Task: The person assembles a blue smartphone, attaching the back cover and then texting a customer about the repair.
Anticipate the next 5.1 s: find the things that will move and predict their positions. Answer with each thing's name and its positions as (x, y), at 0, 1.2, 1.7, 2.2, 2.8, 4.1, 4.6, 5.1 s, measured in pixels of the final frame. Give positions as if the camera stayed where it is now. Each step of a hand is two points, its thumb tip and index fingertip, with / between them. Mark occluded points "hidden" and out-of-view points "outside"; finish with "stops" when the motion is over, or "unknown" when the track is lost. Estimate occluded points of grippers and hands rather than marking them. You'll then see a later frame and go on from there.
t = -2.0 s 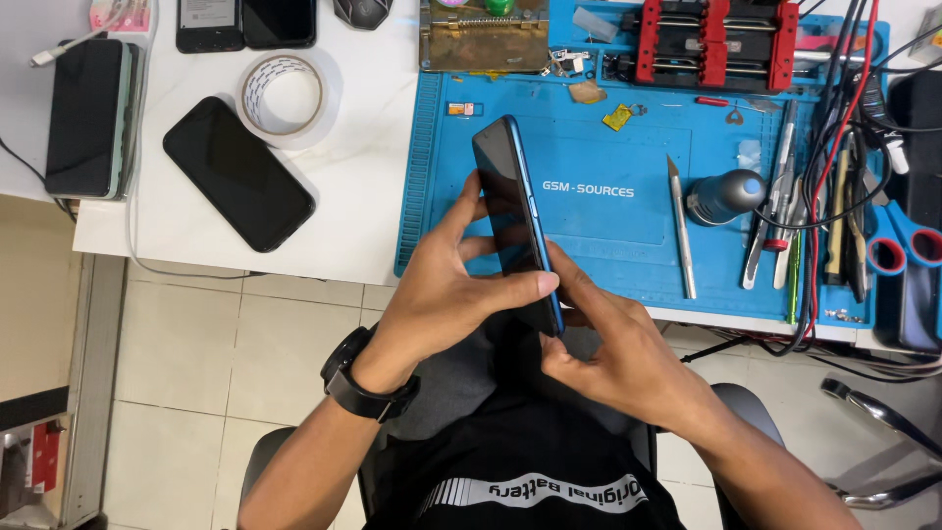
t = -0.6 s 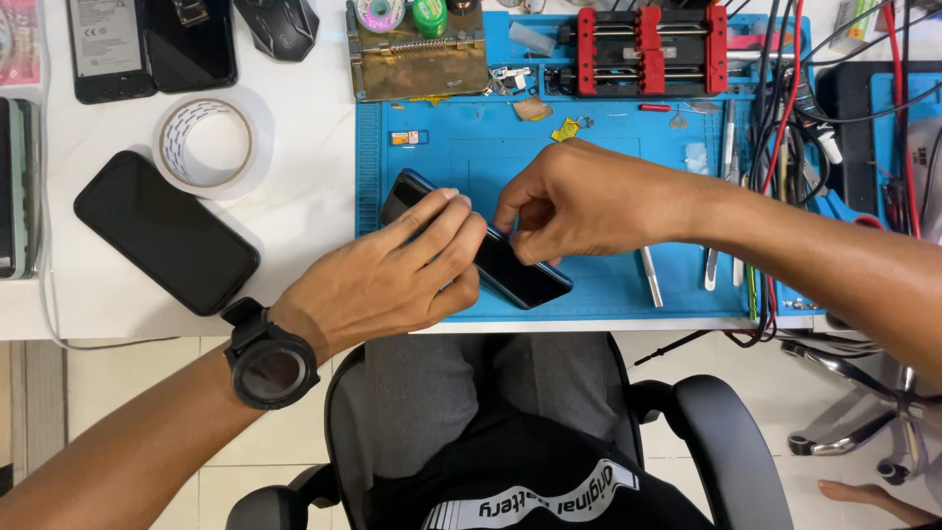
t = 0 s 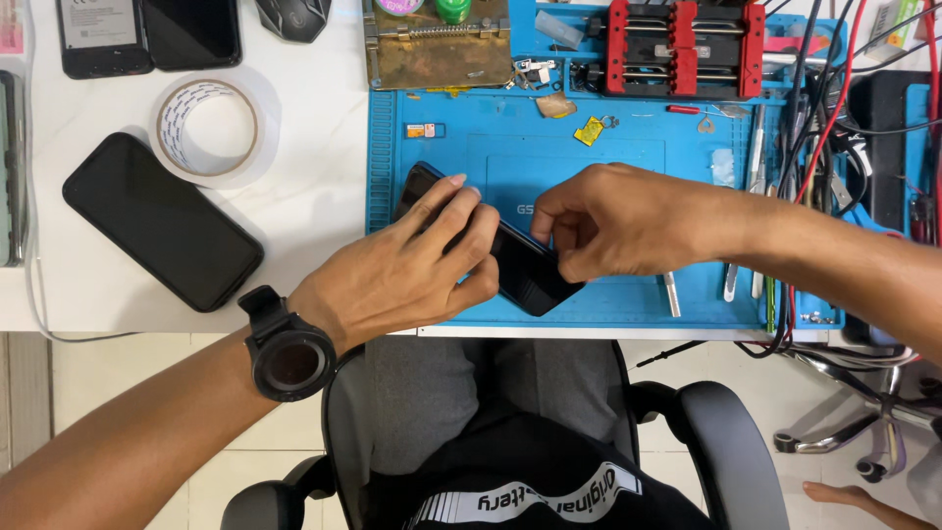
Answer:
blue smartphone: (492, 240) hidden hidden outside (489, 267) (393, 206) (364, 221) (318, 318)
smartphone in a black case: (162, 222) (162, 222) (162, 222) (162, 222) (162, 222) (162, 222) (162, 222) (145, 213)
left hand: (473, 261)/(479, 262) (539, 290)/(463, 153) (564, 280)/(488, 225) (502, 291)/(467, 278) (451, 306)/(471, 316) (436, 227)/(488, 193) (438, 228)/(484, 185) (207, 213)/(88, 196)
right hand: (567, 278)/(555, 274) (609, 305)/(577, 190) (558, 307)/(526, 241) (536, 304)/(524, 219) (559, 306)/(540, 232) (512, 226)/(477, 221) (491, 221)/(470, 219) (487, 211)/(483, 216)

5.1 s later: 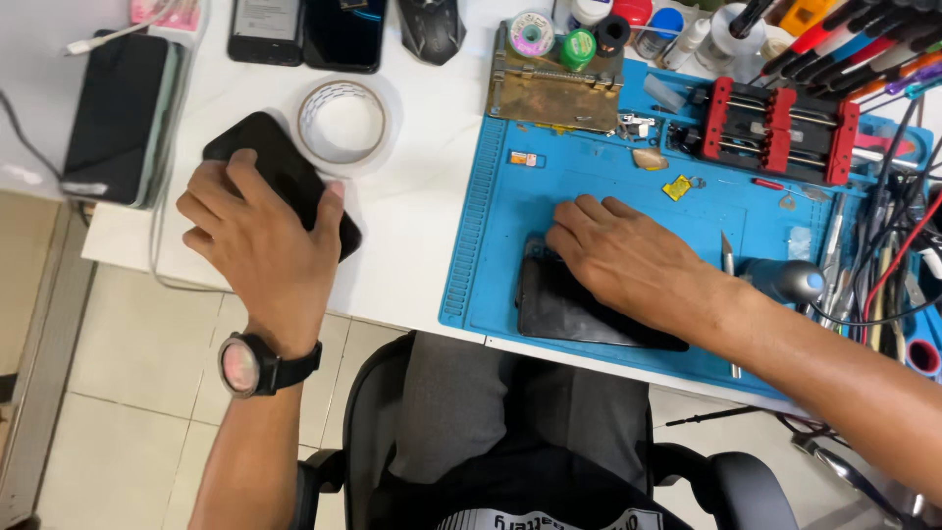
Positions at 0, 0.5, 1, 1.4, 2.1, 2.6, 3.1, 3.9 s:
blue smartphone: (601, 299) (635, 327) (629, 328) (660, 357) stops
smartphone in a black case: (281, 188) (234, 197) (363, 256) (454, 288) (549, 282) (544, 299) (553, 306) (554, 310)
left hand: (332, 199)/(254, 165) (252, 193)/(219, 173) (374, 288)/(357, 229) (373, 343)/(498, 254) (466, 268)/(556, 241) (467, 289)/(562, 254) (477, 301)/(589, 265) (480, 303)/(587, 272)
right hand: (578, 248)/(572, 252) (571, 248)/(574, 247) (573, 268)/(570, 264) (638, 245)/(653, 258) (541, 386)/(629, 250) (572, 392)/(650, 260) (584, 445)/(574, 357) (572, 453)/(560, 378)

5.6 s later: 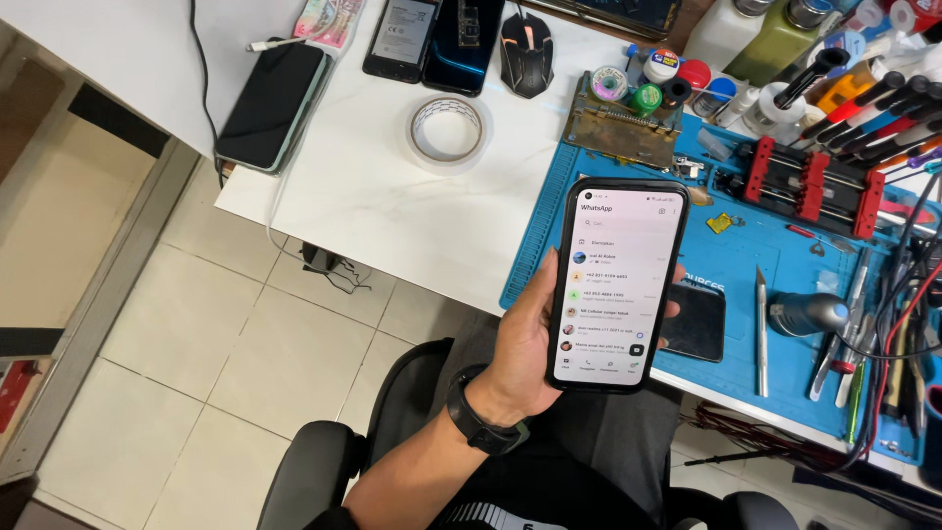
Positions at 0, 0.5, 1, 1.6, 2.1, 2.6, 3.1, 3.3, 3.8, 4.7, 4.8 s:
smartphone in a black case: (617, 286) (624, 285) (614, 291) (617, 284) (625, 294) (623, 291) (621, 291) (625, 293) (628, 297) (636, 304) (636, 304)
left hand: (553, 261)/(648, 240) (556, 258)/(651, 241) (555, 261)/(656, 252) (546, 270)/(620, 266) (554, 280)/(619, 268) (559, 271)/(652, 258) (554, 278)/(617, 261) (556, 280)/(624, 264) (561, 282)/(625, 266) (567, 288)/(631, 270) (566, 288)/(632, 271)

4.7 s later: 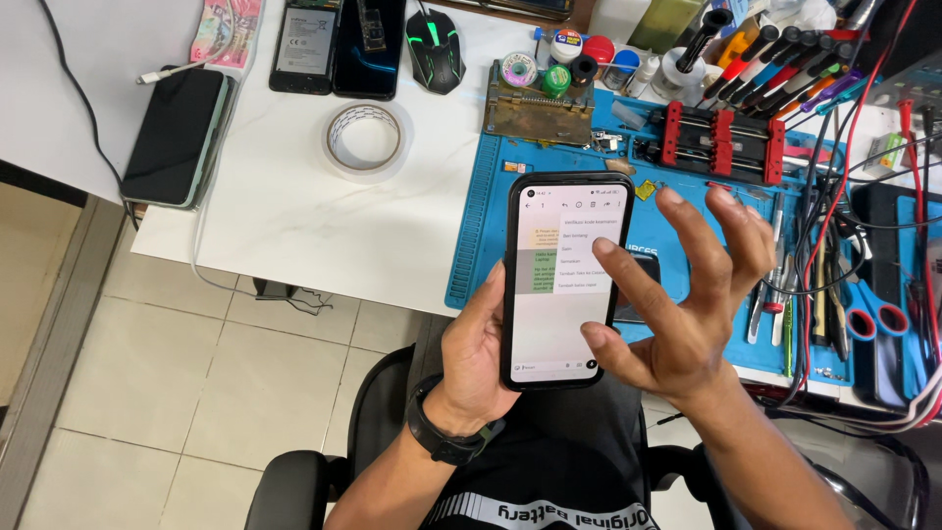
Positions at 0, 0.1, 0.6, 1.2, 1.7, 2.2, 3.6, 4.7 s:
smartphone in a black case: (565, 281) (566, 281) (563, 280) (544, 273) (545, 279) (556, 283) (550, 273) (549, 273)
left hand: (496, 276)/(557, 249) (495, 277)/(559, 250) (495, 275)/(557, 246) (478, 265)/(567, 234) (479, 269)/(567, 240) (488, 277)/(562, 256) (477, 270)/(550, 244) (480, 271)/(548, 246)
right hand: (595, 337)/(601, 255) (595, 337)/(602, 256) (597, 337)/(602, 262) (574, 387)/(637, 299) (583, 374)/(590, 309) (577, 333)/(593, 247) (539, 364)/(619, 237) (537, 363)/(614, 237)

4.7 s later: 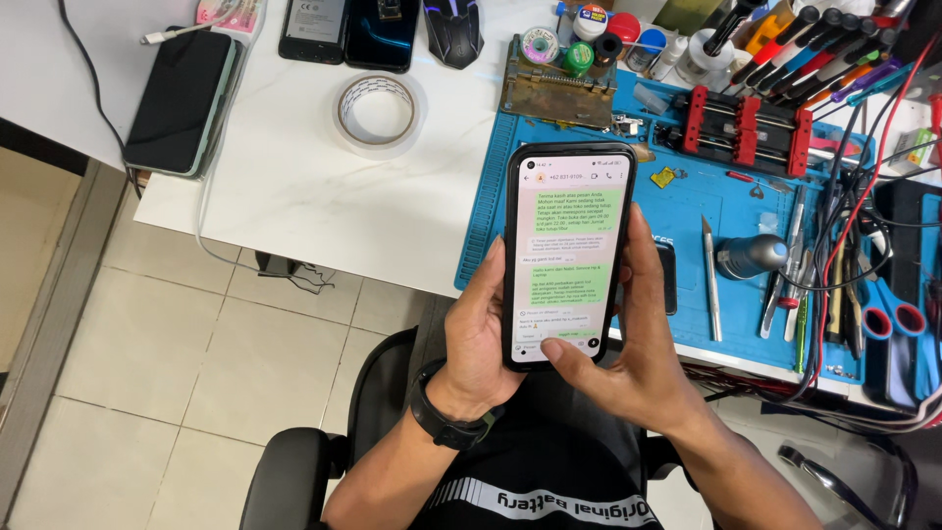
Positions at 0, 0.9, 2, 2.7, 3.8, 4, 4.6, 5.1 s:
smartphone in a black case: (568, 258) (561, 260) (569, 258) (569, 258) (571, 256) (571, 256) (598, 247) (614, 250)
left hand: (497, 253)/(567, 230) (489, 251)/(562, 232) (498, 250)/(577, 230) (500, 253)/(576, 235) (505, 254)/(571, 229) (505, 251)/(568, 231) (567, 374)/(523, 226) (571, 382)/(534, 229)
right hand: (552, 350)/(638, 223) (576, 379)/(632, 226) (591, 347)/(588, 290) (592, 344)/(665, 215) (552, 354)/(639, 220) (553, 350)/(637, 219) (610, 345)/(664, 209) (594, 363)/(688, 218)

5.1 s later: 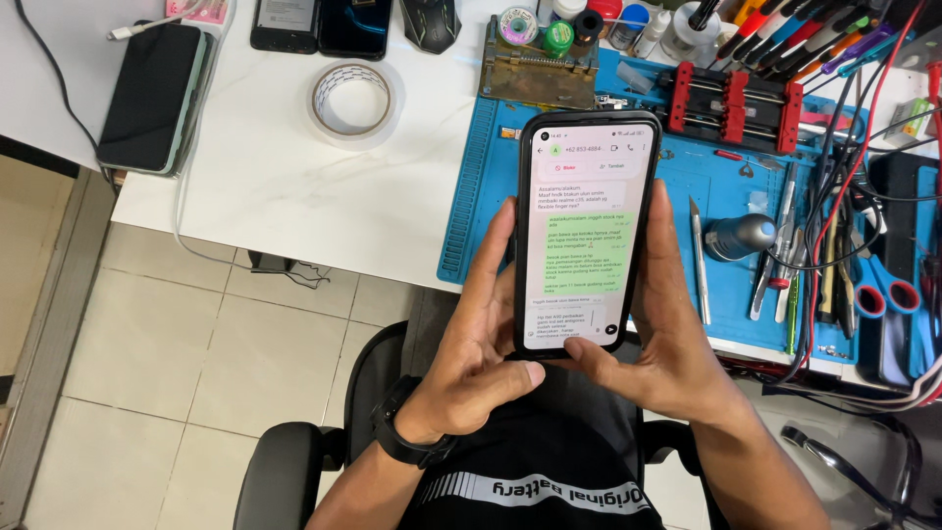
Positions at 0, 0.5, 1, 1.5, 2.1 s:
right hand: (571, 352)/(662, 200) (574, 329)/(662, 198) (607, 331)/(653, 196) (615, 341)/(648, 197) (611, 339)/(655, 200)

